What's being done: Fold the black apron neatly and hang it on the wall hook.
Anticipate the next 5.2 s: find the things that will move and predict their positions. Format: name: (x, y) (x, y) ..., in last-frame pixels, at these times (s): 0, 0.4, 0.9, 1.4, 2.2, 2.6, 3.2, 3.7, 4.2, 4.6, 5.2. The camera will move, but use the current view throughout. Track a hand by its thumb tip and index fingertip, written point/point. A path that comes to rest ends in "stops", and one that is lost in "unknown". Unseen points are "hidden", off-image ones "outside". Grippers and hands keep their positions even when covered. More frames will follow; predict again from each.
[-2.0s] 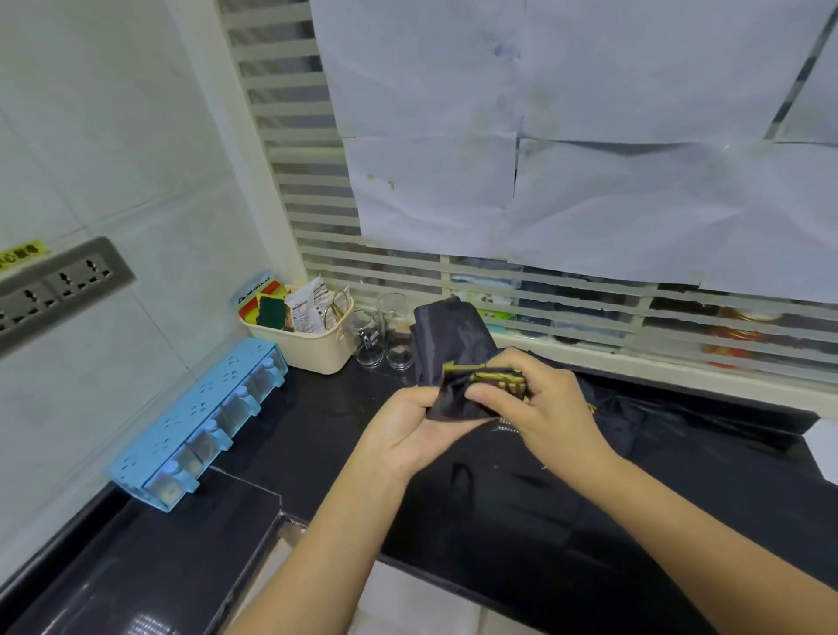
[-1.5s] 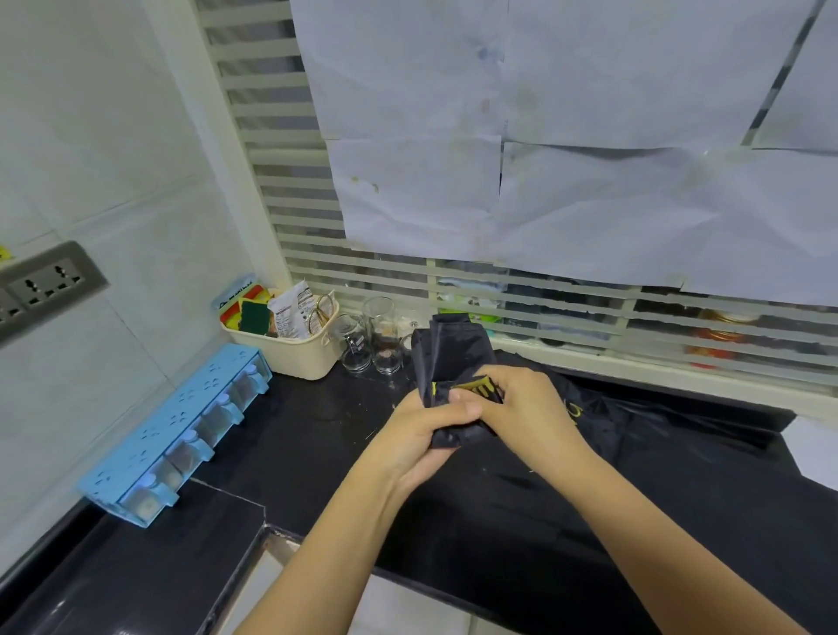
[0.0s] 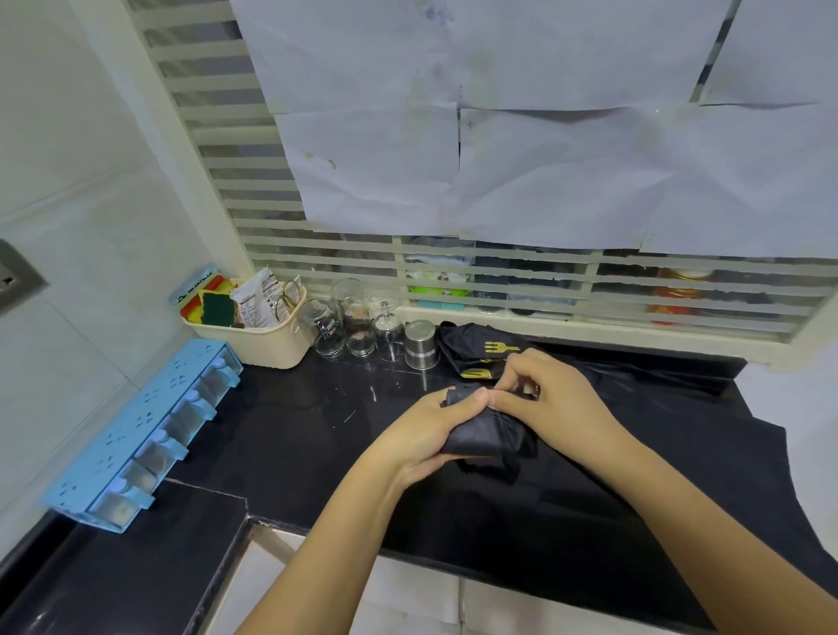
black apron with yellow print: (487, 432) (473, 463) (467, 475) (441, 406) (361, 315) (377, 327) (503, 399) (526, 461) (494, 465) (472, 383) (463, 365)
left hand: (490, 396)/(500, 401) (482, 432)/(491, 428) (470, 469)/(485, 451) (442, 404)/(421, 349) (354, 303)/(357, 304) (364, 313)/(375, 314) (513, 404)/(524, 395) (511, 473)/(533, 464) (487, 482)/(512, 466) (484, 396)/(485, 377) (436, 394)/(452, 345)
right hand: (485, 395)/(498, 400) (506, 459)/(500, 446) (478, 419)/(510, 416) (451, 425)/(439, 415) (493, 393)/(512, 402) (524, 328)/(508, 295) (521, 357)/(473, 346) (468, 318)/(475, 316) (533, 406)/(544, 430) (502, 373)/(470, 335) (479, 351)/(473, 348)

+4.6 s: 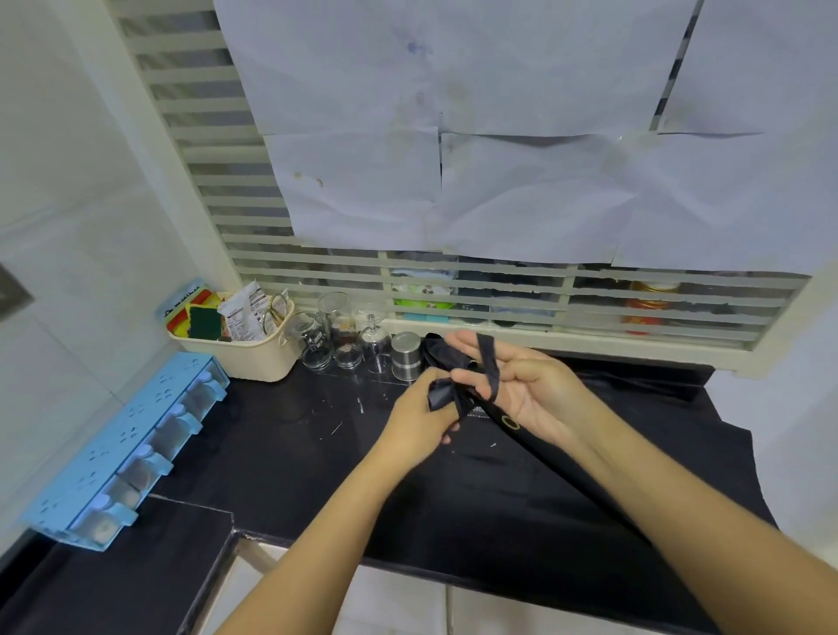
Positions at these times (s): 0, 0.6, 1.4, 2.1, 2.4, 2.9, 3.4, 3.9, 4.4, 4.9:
black apron with yellow print: (453, 390) (444, 372) (449, 366) (442, 324) (391, 262) (112, 127) outside outside outside outside
left hand: (465, 402)/(466, 384) (420, 401)/(433, 354) (458, 357)/(469, 343) (460, 307)/(451, 311) (406, 252)/(399, 222) (156, 128)/(104, 99) outside outside outside outside
right hand: (480, 380)/(449, 344) (459, 360)/(454, 356) (452, 356)/(454, 345) (453, 285)/(452, 293) (396, 223)/(402, 231) (125, 55)/(106, 57) outside outside outside outside

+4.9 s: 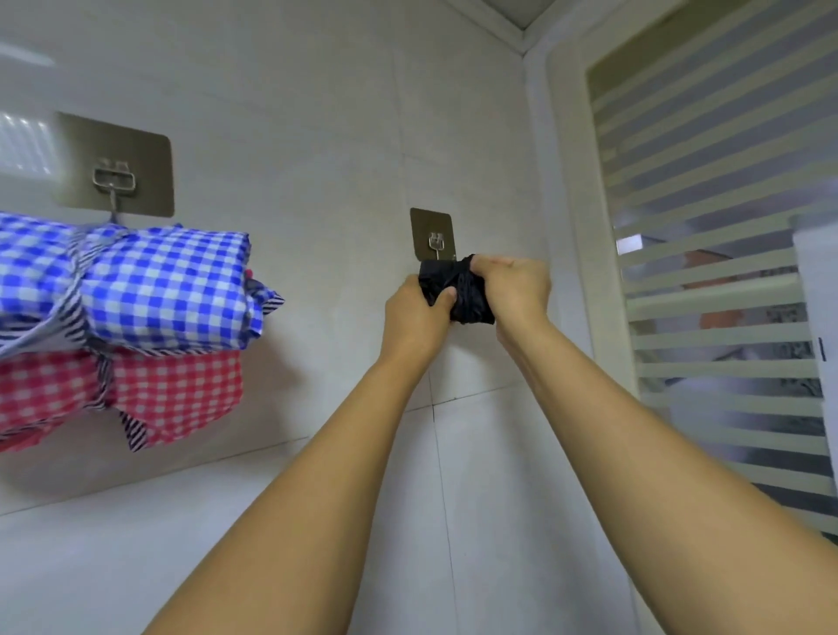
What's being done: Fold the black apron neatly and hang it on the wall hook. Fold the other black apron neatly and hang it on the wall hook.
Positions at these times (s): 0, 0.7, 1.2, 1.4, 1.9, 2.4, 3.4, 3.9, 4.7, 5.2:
black apron with yellow print: (460, 289) (457, 278) (454, 281) (452, 297) (452, 312) (452, 312) hidden hidden hidden hidden
left hand: (447, 287)/(440, 282) (448, 282)/(438, 284) (438, 280)/(437, 286) (435, 292)/(423, 292) (468, 368)/(446, 365) outside unknown
right hand: (472, 267)/(468, 265) (462, 249)/(456, 246) (451, 256)/(444, 256) (442, 271)/(447, 273) (510, 306)/(516, 299) outside unknown

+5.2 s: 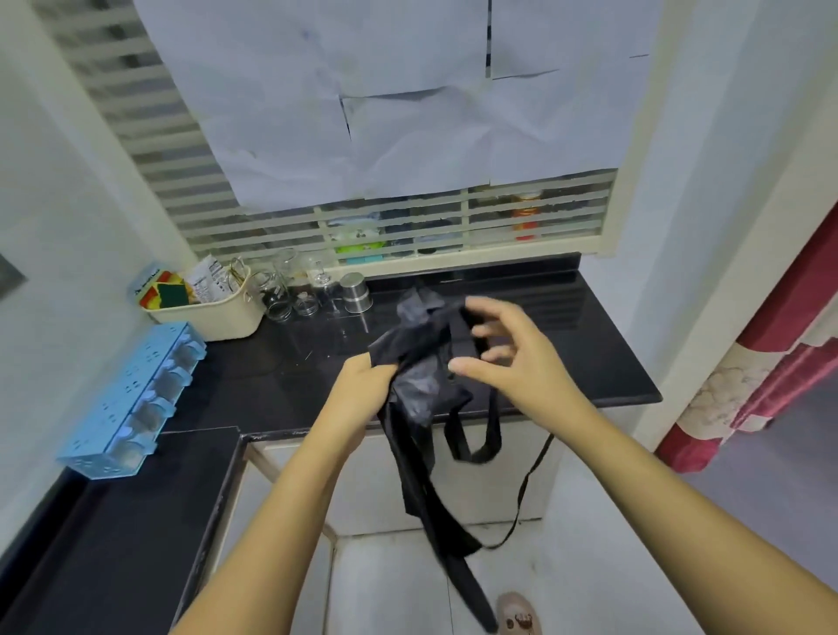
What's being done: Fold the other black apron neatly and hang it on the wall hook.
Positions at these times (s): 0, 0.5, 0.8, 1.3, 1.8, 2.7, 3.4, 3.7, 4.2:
black apron with yellow print: (422, 426) (410, 494) (406, 503) (465, 486) (430, 496) (449, 441) (473, 295) (476, 307) (471, 340)
left hand: (410, 357)/(422, 369) (400, 389)/(369, 398) (417, 390)/(405, 378) (446, 393)/(425, 417) (403, 318)/(438, 320) (386, 322)/(384, 361) (399, 164)/(402, 171) (415, 224)/(409, 222) (413, 295)/(415, 292)
right hand: (452, 360)/(462, 301) (537, 321)/(527, 335) (483, 279)/(471, 305) (560, 286)/(565, 280) (489, 334)/(498, 388) (513, 282)/(492, 283) (519, 104)/(515, 112) (506, 187)/(515, 193) (472, 265)/(493, 259)

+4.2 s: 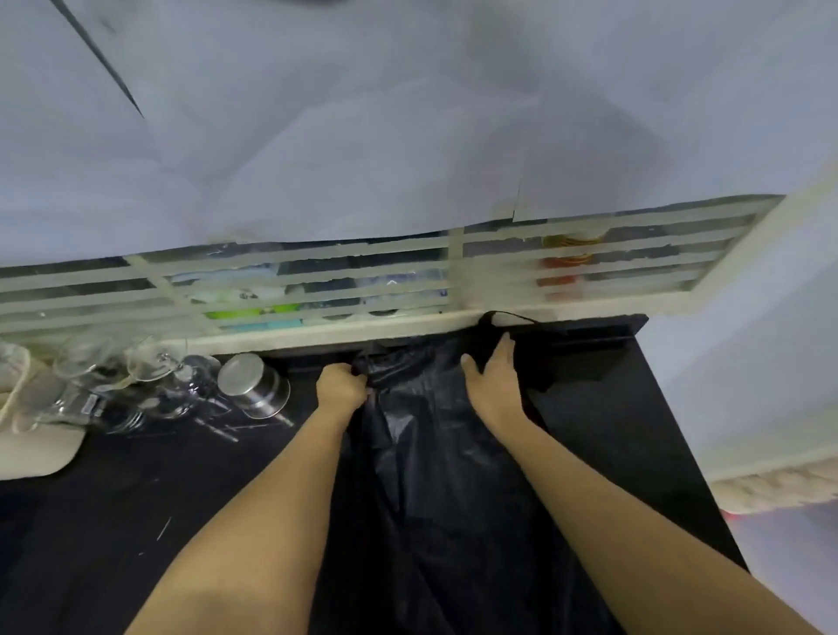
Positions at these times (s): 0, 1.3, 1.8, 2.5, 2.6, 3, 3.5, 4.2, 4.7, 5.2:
black apron with yellow print: (458, 511) (473, 549) (443, 623) (441, 569) (438, 564) (432, 557) (445, 586) (447, 570) (439, 571) (453, 580)
left hand: (360, 384)/(362, 387) (389, 583)/(387, 586) (222, 571)/(203, 603) (484, 593)/(401, 549) (488, 596)/(399, 544) (482, 604)/(389, 530) (467, 620)/(383, 531) (438, 556)/(360, 484) outside/(489, 619) outside/(482, 597)
right hand: (464, 358)/(502, 336) outside/(497, 565) outside/(498, 585) (562, 599)/(563, 570) (603, 585)/(629, 560) (612, 539)/(618, 547) (679, 590)/(684, 581) outside/(563, 599) (570, 588)/(546, 536) outside

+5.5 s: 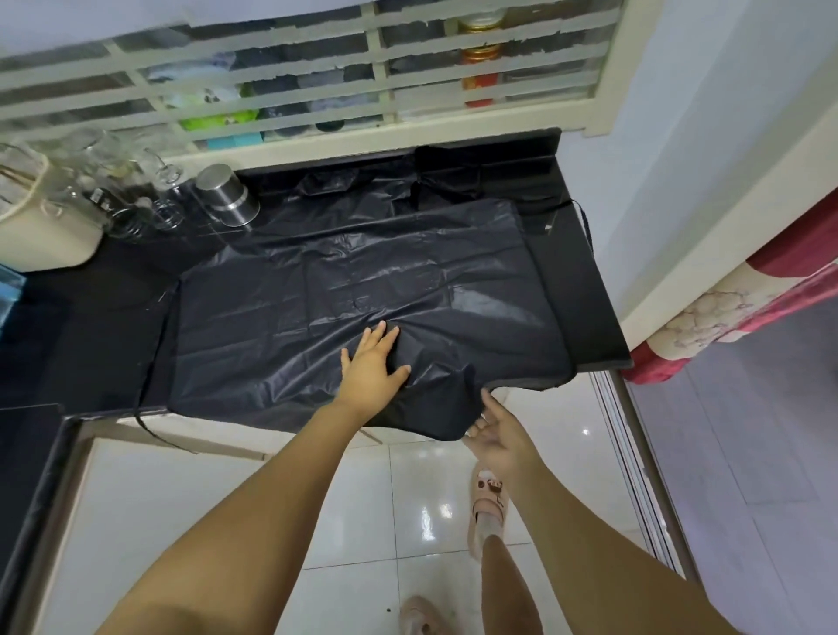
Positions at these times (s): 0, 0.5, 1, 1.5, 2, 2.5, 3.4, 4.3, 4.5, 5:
black apron with yellow print: (373, 314) (351, 367) (326, 461) (279, 459) (346, 289) (381, 262) (385, 263) (389, 254) (396, 265) (392, 281)
left hand: (407, 360)/(394, 326) (344, 443)/(377, 452) (108, 546)/(121, 529) outside (41, 202)/(76, 200) (181, 195)/(190, 199) (346, 225)/(338, 197) (338, 194)/(334, 183) (365, 236)/(357, 236) (342, 287)/(336, 271)
right hand: (474, 391)/(463, 394) (470, 452)/(462, 430) (545, 534)/(534, 486) (697, 404)/(693, 416) (563, 70)/(549, 91) (480, 111)/(469, 121) (410, 200)/(406, 182) (419, 196)/(409, 181) (427, 214)/(408, 199) (411, 302)/(406, 285)

